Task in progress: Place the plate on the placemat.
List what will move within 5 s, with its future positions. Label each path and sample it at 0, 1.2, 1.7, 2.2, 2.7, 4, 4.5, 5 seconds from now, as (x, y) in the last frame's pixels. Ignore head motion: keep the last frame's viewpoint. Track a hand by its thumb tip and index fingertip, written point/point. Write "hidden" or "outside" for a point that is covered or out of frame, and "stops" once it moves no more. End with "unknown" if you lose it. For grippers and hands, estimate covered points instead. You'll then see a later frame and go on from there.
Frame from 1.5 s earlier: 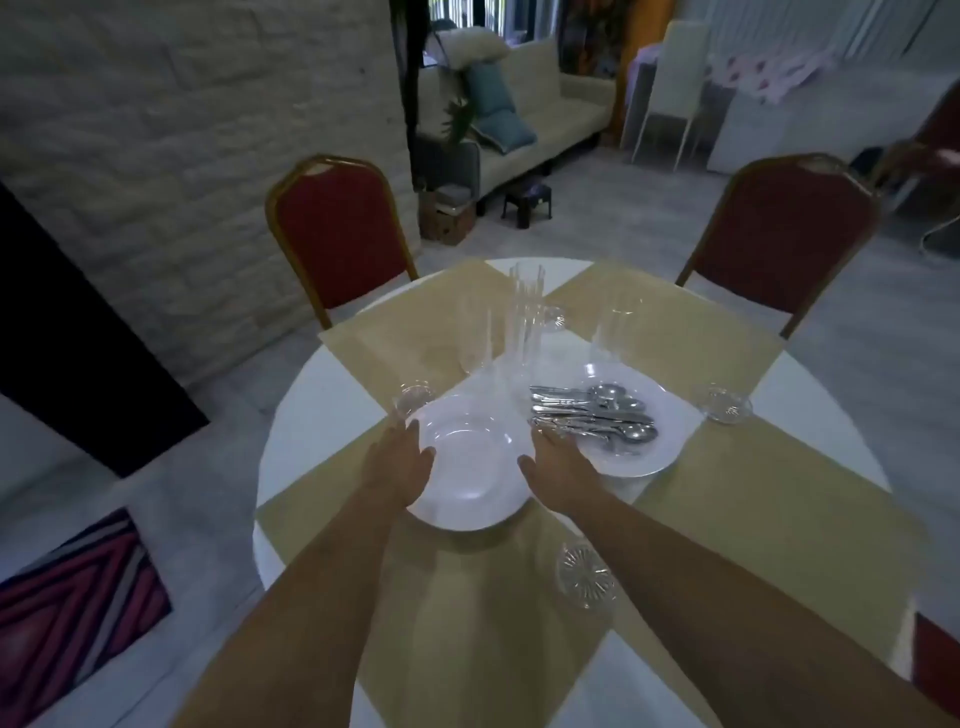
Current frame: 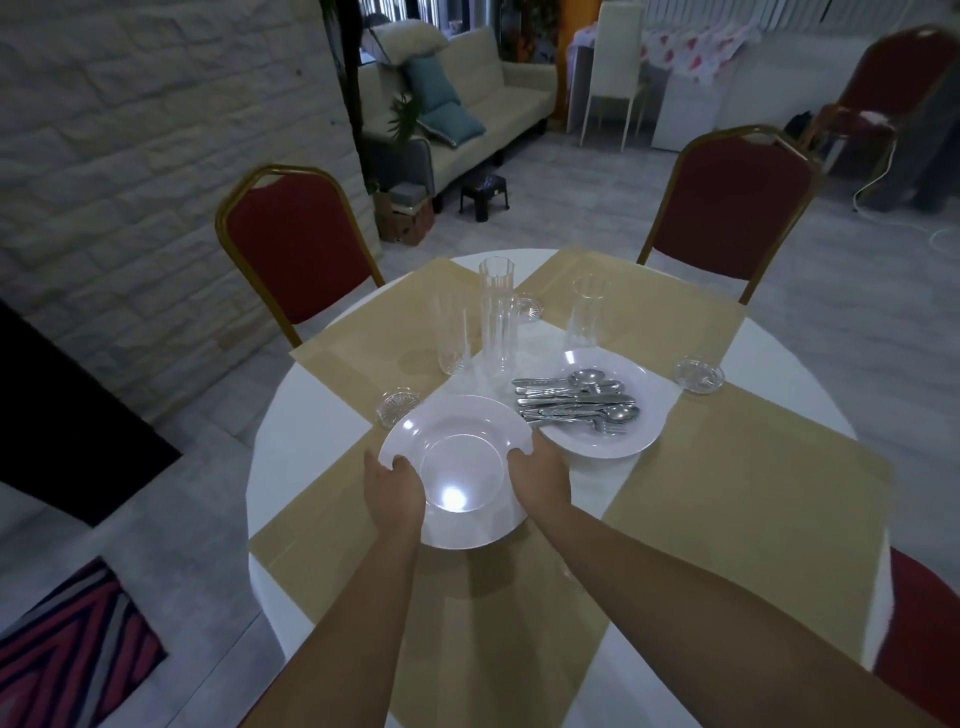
white round plate: (458, 470) (757, 518) (746, 521) (730, 498) (737, 480) (755, 469) (758, 475) (762, 473)
left hand: (395, 461)/(365, 448) (727, 508)/(671, 497) (714, 540)/(666, 514) (723, 531)/(672, 504) (732, 510)/(684, 487) (763, 513)/(713, 484) (778, 523)/(722, 492) (766, 523)/(718, 488)
right hand: (518, 456)/(513, 446) (813, 488)/(804, 470) (829, 507)/(802, 483) (820, 475)/(788, 450) (823, 453)/(810, 429) (825, 445)/(819, 418) stops

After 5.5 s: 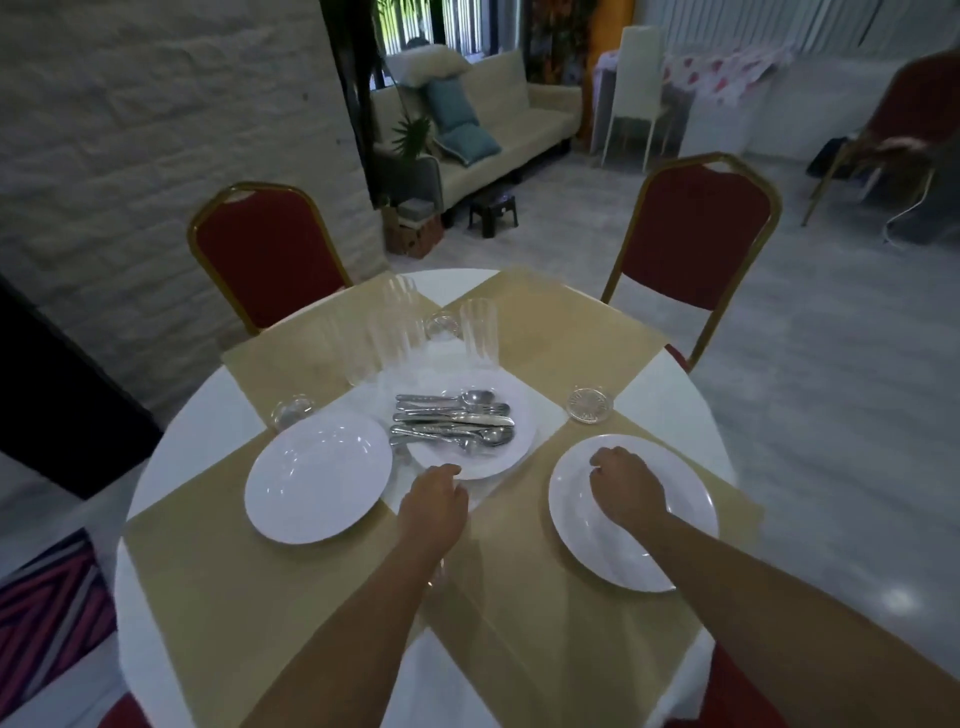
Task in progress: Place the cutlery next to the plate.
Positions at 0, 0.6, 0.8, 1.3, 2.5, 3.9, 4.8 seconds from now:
steel table knife: hidden hidden hidden hidden hidden (464, 431) (486, 455)
steel spoon: hidden hidden hidden (454, 403) (428, 392) (413, 409) (421, 465)
left hand: (459, 484)/(457, 466) (420, 404)/(430, 398) (439, 400)/(444, 386) (448, 411)/(442, 412) (426, 399)/(432, 393) (408, 419)/(416, 412) (431, 466)/(426, 458)
right hand: (605, 465)/(593, 455) (476, 453)/(465, 461) (465, 445)/(451, 452) (455, 431)/(447, 430) (437, 421)/(480, 421) (464, 435)/(474, 465) (496, 479)/(491, 482)

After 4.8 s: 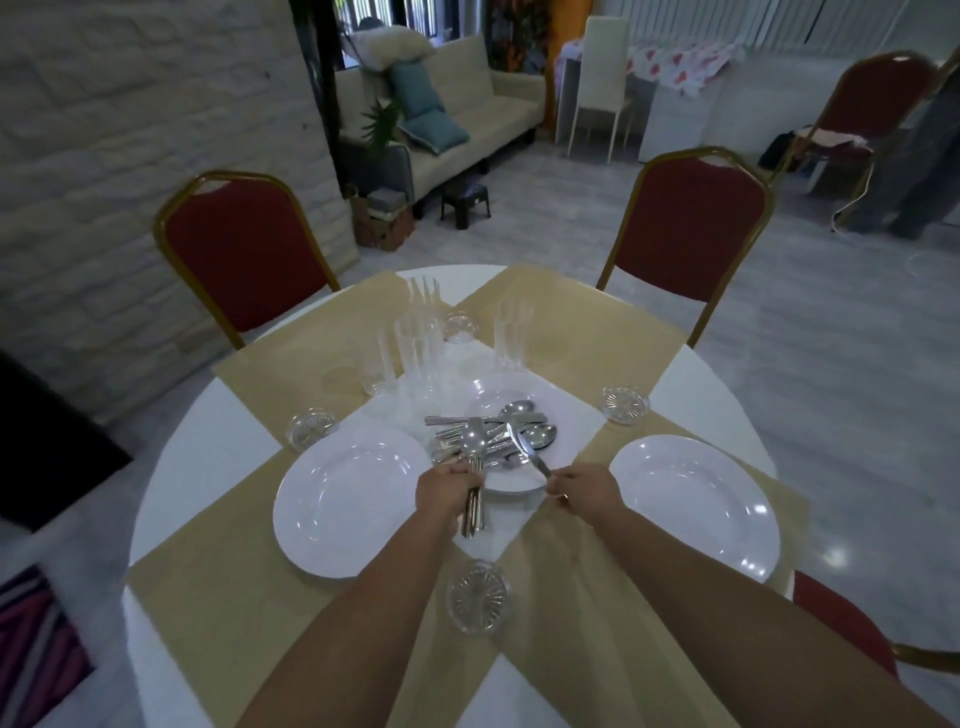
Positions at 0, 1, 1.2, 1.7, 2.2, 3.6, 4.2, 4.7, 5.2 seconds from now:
steel table knife: (538, 464) (576, 535) (577, 549) (613, 587) (626, 615) (657, 612) stops
steel spoon: (473, 479) (504, 559) (508, 577) (555, 627) (589, 673) (618, 685) (617, 694) (623, 698) (627, 702)
steel fork: (480, 485) (515, 566) (522, 577) (566, 622) (600, 662) (628, 676) (626, 685) (632, 689) (636, 693)
left hand: (484, 480)/(477, 471) (521, 564)/(511, 552) (524, 585)/(517, 566) (576, 641)/(569, 615) (611, 685)/(592, 653) (642, 694)/(617, 671) (639, 703)/(618, 681) (642, 703)/(624, 683) (643, 709)/(631, 690)
right hand: (552, 490)/(547, 493) (576, 545)/(578, 548) (577, 557)/(578, 559) (627, 590)/(635, 600) (642, 609)/(622, 614) (709, 639)/(666, 604) (693, 636)/(657, 591) (701, 638)/(662, 590) (700, 639)/(662, 590)

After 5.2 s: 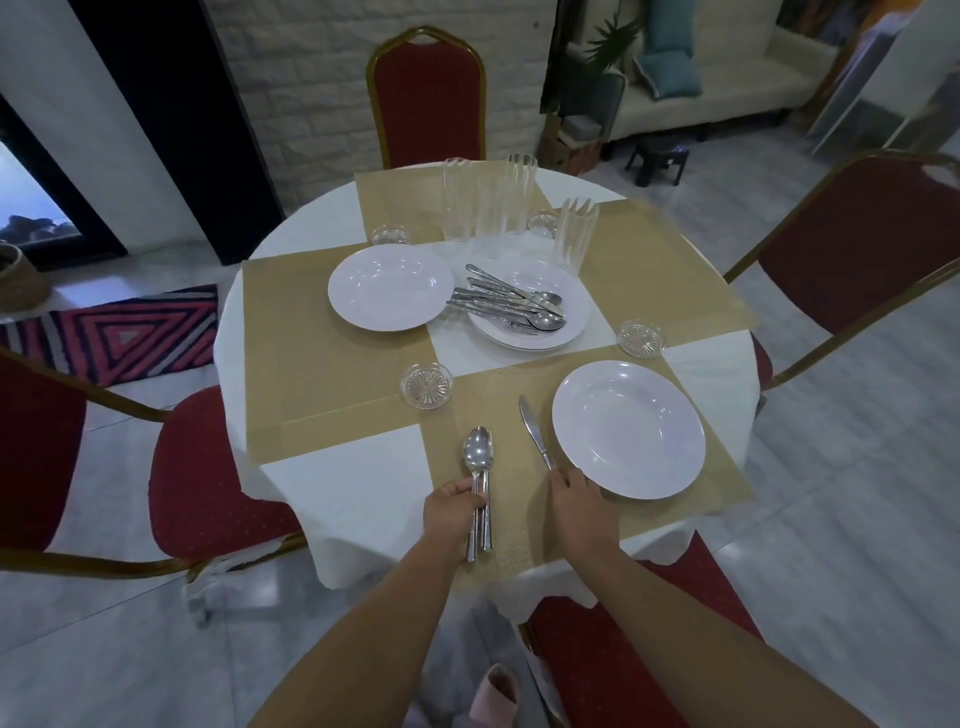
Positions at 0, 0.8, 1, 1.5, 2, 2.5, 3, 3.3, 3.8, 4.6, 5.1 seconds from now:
steel table knife: (546, 461) (547, 459) (549, 461) (540, 434) stops
steel spoon: (475, 489) (479, 488) (482, 482) (488, 472) (480, 473) (490, 470) (495, 480) (495, 478) (496, 476) (495, 462) (494, 463)
steel fork: (486, 489) (489, 487) (494, 482) (502, 472) (524, 486) (538, 494) (531, 479) (529, 478) (525, 475) (517, 462) (514, 464)
left hand: (485, 501)/(484, 485) (486, 498)/(484, 481) (493, 491)/(489, 475) (500, 486)/(502, 468) (484, 476)/(490, 477) (495, 479)/(501, 474) (487, 492)/(500, 479) (481, 482)/(495, 474) (500, 492)/(501, 462) (505, 476)/(492, 436) (507, 478)/(493, 442)
right hand: (566, 507)/(560, 461) (564, 499)/(557, 460) (559, 477)/(554, 463) (504, 455)/(520, 439) (527, 463)/(526, 450) (539, 474)/(535, 473) (532, 457)/(532, 464) (531, 458)/(533, 470) (538, 467)/(521, 454) (526, 458)/(512, 448) (526, 457)/(511, 448)

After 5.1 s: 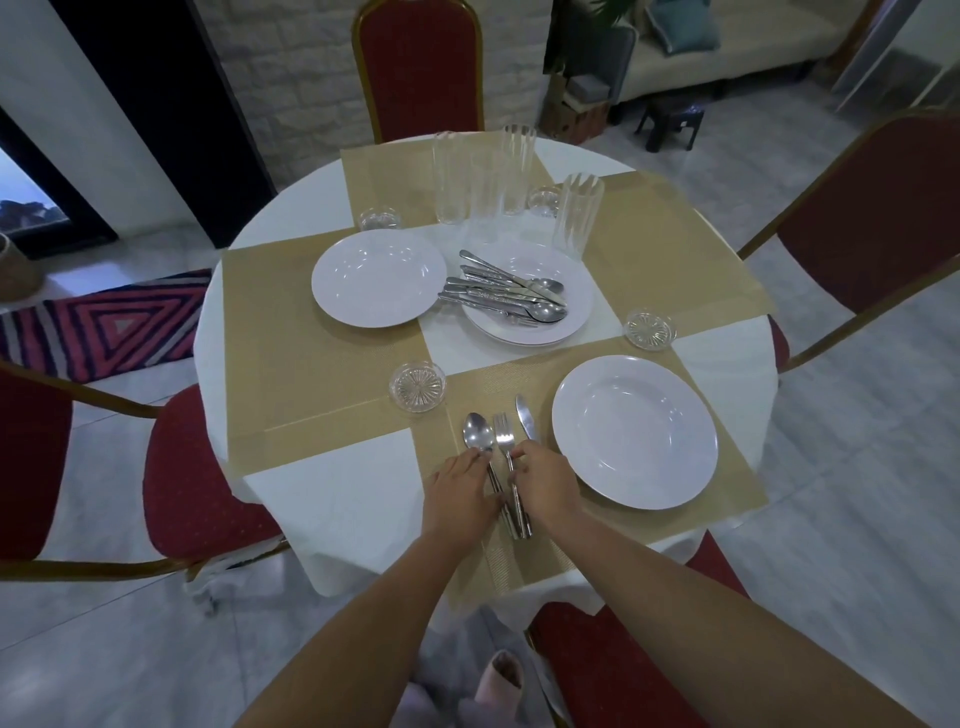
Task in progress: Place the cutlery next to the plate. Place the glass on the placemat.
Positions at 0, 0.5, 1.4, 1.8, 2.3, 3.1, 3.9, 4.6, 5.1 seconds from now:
left hand: (503, 488)/(489, 448) (505, 489)/(489, 448) (507, 495)/(493, 453) (506, 496)/(496, 458) (505, 496)/(498, 457) (506, 496)/(496, 456) (435, 448)/(425, 415) (381, 359)/(363, 339) (359, 349)/(341, 332)
right hand: (524, 465)/(509, 455) (524, 468)/(508, 454) (525, 468)/(511, 456) (527, 467)/(513, 461) (527, 470)/(511, 461) (526, 469)/(513, 462) (563, 427)/(553, 434) (516, 296)/(514, 294) (457, 217)/(501, 207)

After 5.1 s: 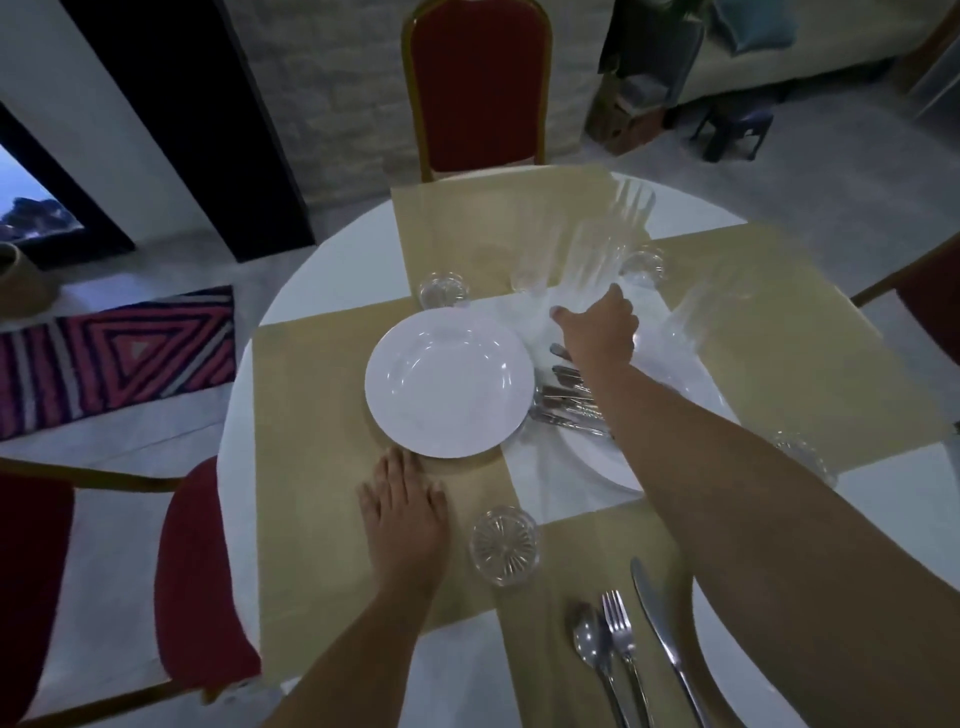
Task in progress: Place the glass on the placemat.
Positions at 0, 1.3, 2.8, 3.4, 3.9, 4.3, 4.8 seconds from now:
tall clear glass: (590, 273) (615, 268) (896, 438) (854, 448) (852, 450) (871, 457) (890, 488)
left hand: (427, 483)/(402, 452) (429, 490)/(402, 455) (557, 667)/(513, 622) (559, 666)/(510, 623) (556, 666)/(509, 624) (556, 665)/(510, 622) (526, 670)/(497, 610)
right hand: (555, 308)/(610, 293) (569, 303)/(617, 286) (830, 454)/(879, 442) (793, 470)/(846, 447) (798, 474)/(849, 444) (818, 480)/(866, 448) (759, 546)/(770, 501)

